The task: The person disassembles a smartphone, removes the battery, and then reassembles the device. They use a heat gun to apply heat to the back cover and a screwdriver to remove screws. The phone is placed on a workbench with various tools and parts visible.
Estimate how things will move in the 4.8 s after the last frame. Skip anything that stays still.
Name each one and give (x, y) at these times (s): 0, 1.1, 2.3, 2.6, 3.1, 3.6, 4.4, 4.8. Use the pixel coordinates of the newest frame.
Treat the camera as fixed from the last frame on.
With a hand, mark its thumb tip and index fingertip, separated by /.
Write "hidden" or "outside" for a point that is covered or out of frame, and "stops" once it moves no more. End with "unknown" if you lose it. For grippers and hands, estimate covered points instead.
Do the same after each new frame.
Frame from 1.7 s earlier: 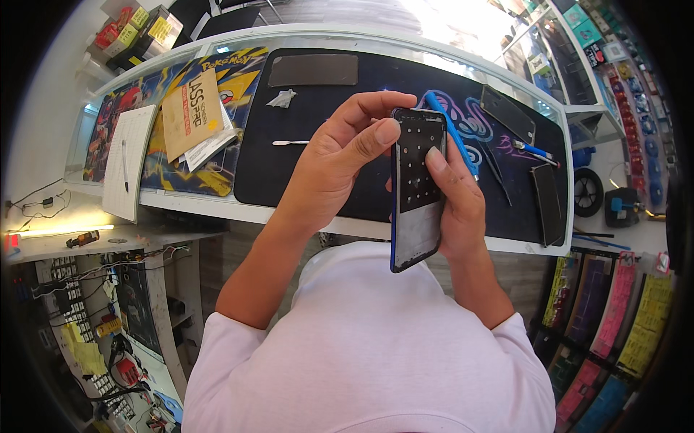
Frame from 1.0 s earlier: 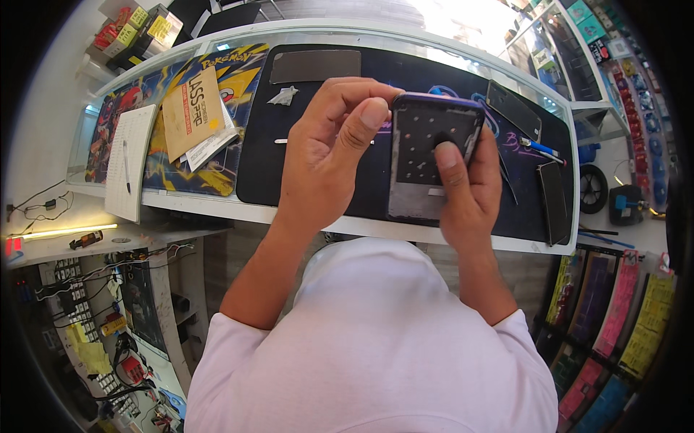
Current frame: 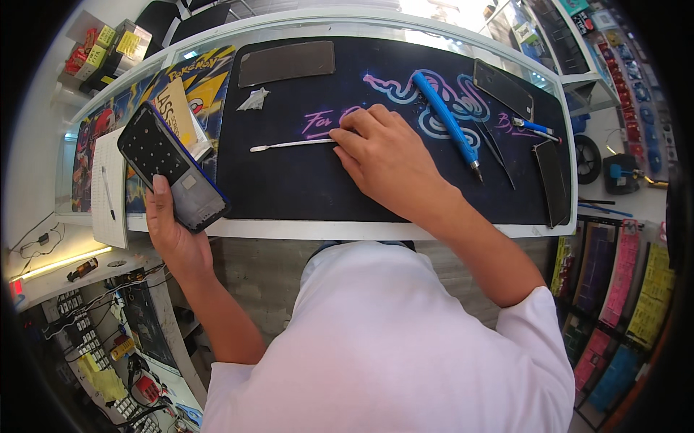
smartphone with back cover removed: (171, 167) (379, 164) (393, 181) stops
thin metal pry tool: (304, 142) (516, 145) (512, 130) stops
blue electric screwdriver: (448, 123) (448, 123) (534, 170) (529, 164) (525, 157) (512, 138) (527, 163) (538, 170)
left hand: (154, 184)/(163, 164) (345, 183)/(392, 159) (410, 103)/(409, 93) (431, 105)/(432, 94) (418, 107)/(401, 111) (424, 142)/(428, 136) (432, 164)/(437, 159) (439, 166)/(442, 160)
right hand: (345, 151)/(341, 137) (524, 174)/(528, 165) (510, 166)/(511, 149) (500, 161)/(505, 145) (517, 156)/(506, 140) (505, 143)/(493, 114) (519, 160)/(508, 139) (521, 166)/(511, 143)

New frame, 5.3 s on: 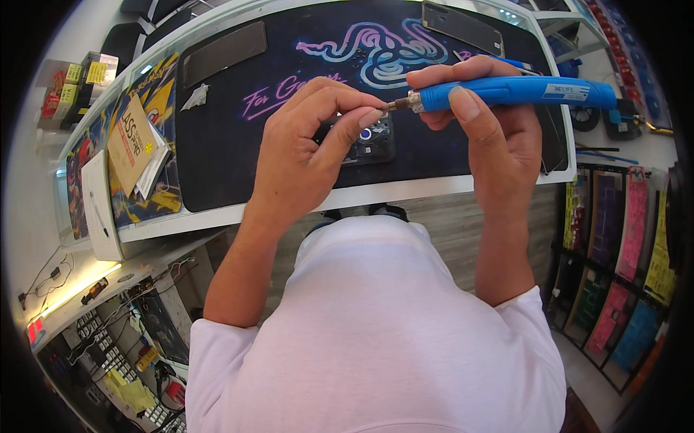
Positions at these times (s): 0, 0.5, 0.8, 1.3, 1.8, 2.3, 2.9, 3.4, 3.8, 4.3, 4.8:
blue electric screwdriver: (503, 92) (498, 85) (486, 73) (435, 47) (413, 46) (408, 45) (409, 44) (403, 41) (400, 43) (496, 46) (510, 87)
left hand: (372, 115)/(374, 107) (364, 111)/(367, 102) (361, 111)/(361, 101) (344, 111)/(350, 100) (339, 114)/(350, 102) (333, 117)/(340, 97) (303, 149)/(303, 120) (314, 152)/(304, 123) (328, 167)/(306, 112) (317, 91)/(314, 85) (338, 57)/(336, 48)
right hand: (464, 95)/(455, 66) (453, 90)/(442, 54) (435, 85)/(424, 53) (376, 89)/(377, 67) (362, 93)/(365, 73) (358, 97)/(358, 78) (357, 88)/(356, 84) (355, 87)/(358, 79) (356, 93)/(353, 75) (455, 47)/(456, 26) (469, 87)/(471, 64)

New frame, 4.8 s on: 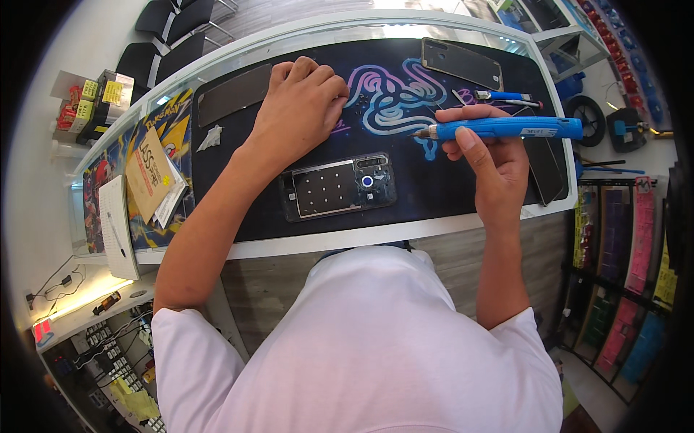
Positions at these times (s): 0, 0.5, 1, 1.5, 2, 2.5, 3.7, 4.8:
blue electric screwdriver: (502, 129) (500, 126) (466, 114) (469, 124) (475, 127) (437, 99) (405, 90) (399, 91)
left hand: (342, 101)/(340, 92) (346, 99)/(338, 92) (348, 147)/(339, 143) (349, 149)/(351, 135) (357, 150)/(359, 137) (364, 157)/(364, 146) (316, 192)/(314, 166) (324, 181)/(326, 155)
right hand: (462, 133)/(465, 108) (462, 130)/(460, 109) (439, 127)/(434, 93) (435, 139)/(430, 92) (439, 146)/(436, 95) (387, 141)/(387, 115) (369, 144)/(371, 124) (372, 146)/(368, 120)

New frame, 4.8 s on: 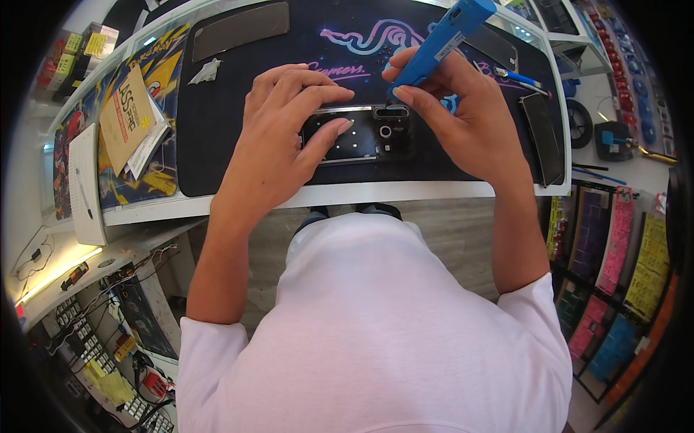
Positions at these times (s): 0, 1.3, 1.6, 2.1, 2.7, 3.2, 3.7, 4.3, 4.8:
blue electric screwdriver: (440, 44) (508, 69) (528, 75) (525, 87) (478, 52) (463, 51) (489, 55) (510, 66) (509, 67)
left hand: (338, 126)/(344, 97) (377, 84)/(371, 78) (383, 85)/(388, 84) (391, 89)/(398, 90) (384, 107)/(395, 96) (383, 111)/(389, 91) (399, 109)/(401, 94) (409, 110)/(402, 98) (404, 110)/(402, 97)
right hand: (402, 93)/(400, 67) (503, 79)/(480, 43) (490, 86)/(484, 45) (481, 95)/(485, 54) (425, 89)/(434, 67) (416, 93)/(424, 67) (437, 85)/(444, 57) (457, 87)/(462, 57) (449, 93)/(457, 60)

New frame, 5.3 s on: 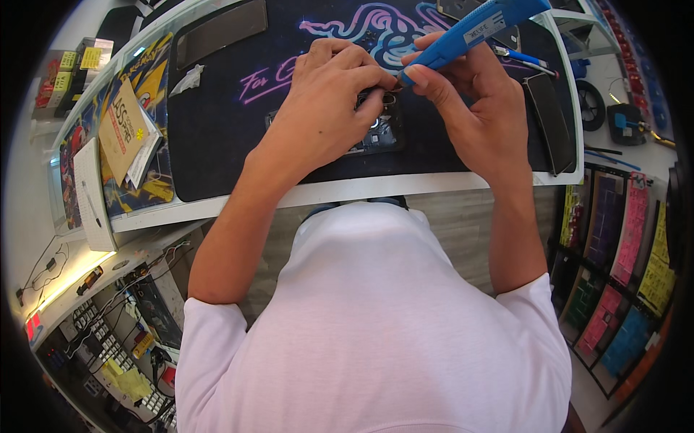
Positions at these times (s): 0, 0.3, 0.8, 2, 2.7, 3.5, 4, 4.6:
blue electric screwdriver: (472, 34) (466, 32) (493, 34) (488, 33) (453, 39) (460, 41) (493, 34) (499, 37)
left hand: (377, 96)/(382, 86) (376, 97)/(383, 84) (392, 97)/(384, 82) (385, 94)/(388, 83) (377, 97)/(391, 85) (379, 101)/(387, 87) (389, 99)/(390, 81) (392, 94)/(387, 82)
right hand: (414, 75)/(421, 45) (412, 73)/(419, 45) (437, 65)/(439, 35) (432, 68)/(434, 37) (417, 69)/(420, 39) (419, 75)/(423, 45) (437, 66)/(439, 36) (445, 61)/(454, 32)

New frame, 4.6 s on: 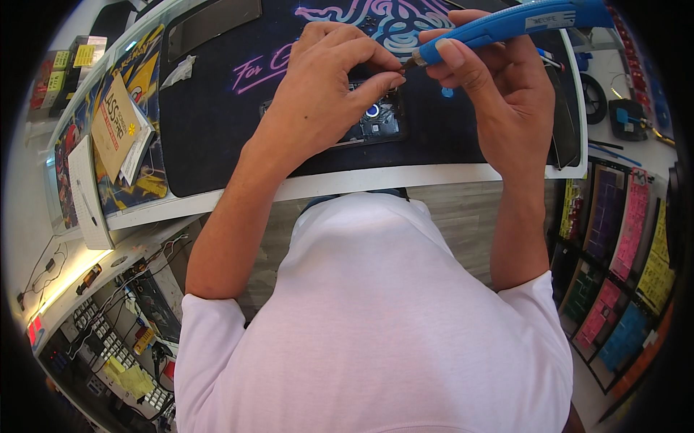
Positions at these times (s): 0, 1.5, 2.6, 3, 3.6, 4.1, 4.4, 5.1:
blue electric screwdriver: (507, 25) (502, 17) (450, 27) (446, 21) (468, 18) (462, 17) (516, 13) (544, 55)
left hand: (393, 82)/(388, 70) (398, 83)/(397, 69) (376, 91)/(385, 74) (350, 112)/(351, 74) (343, 151)/(326, 86) (343, 150)/(326, 89) (326, 94)/(323, 67) (336, 24)/(326, 28)
right hand: (451, 48)/(460, 19) (450, 47)/(459, 17) (415, 53)/(428, 40) (403, 58)/(411, 25) (406, 61)/(417, 35) (405, 70)/(412, 39) (457, 33)/(452, 2) (496, 62)/(493, 32)

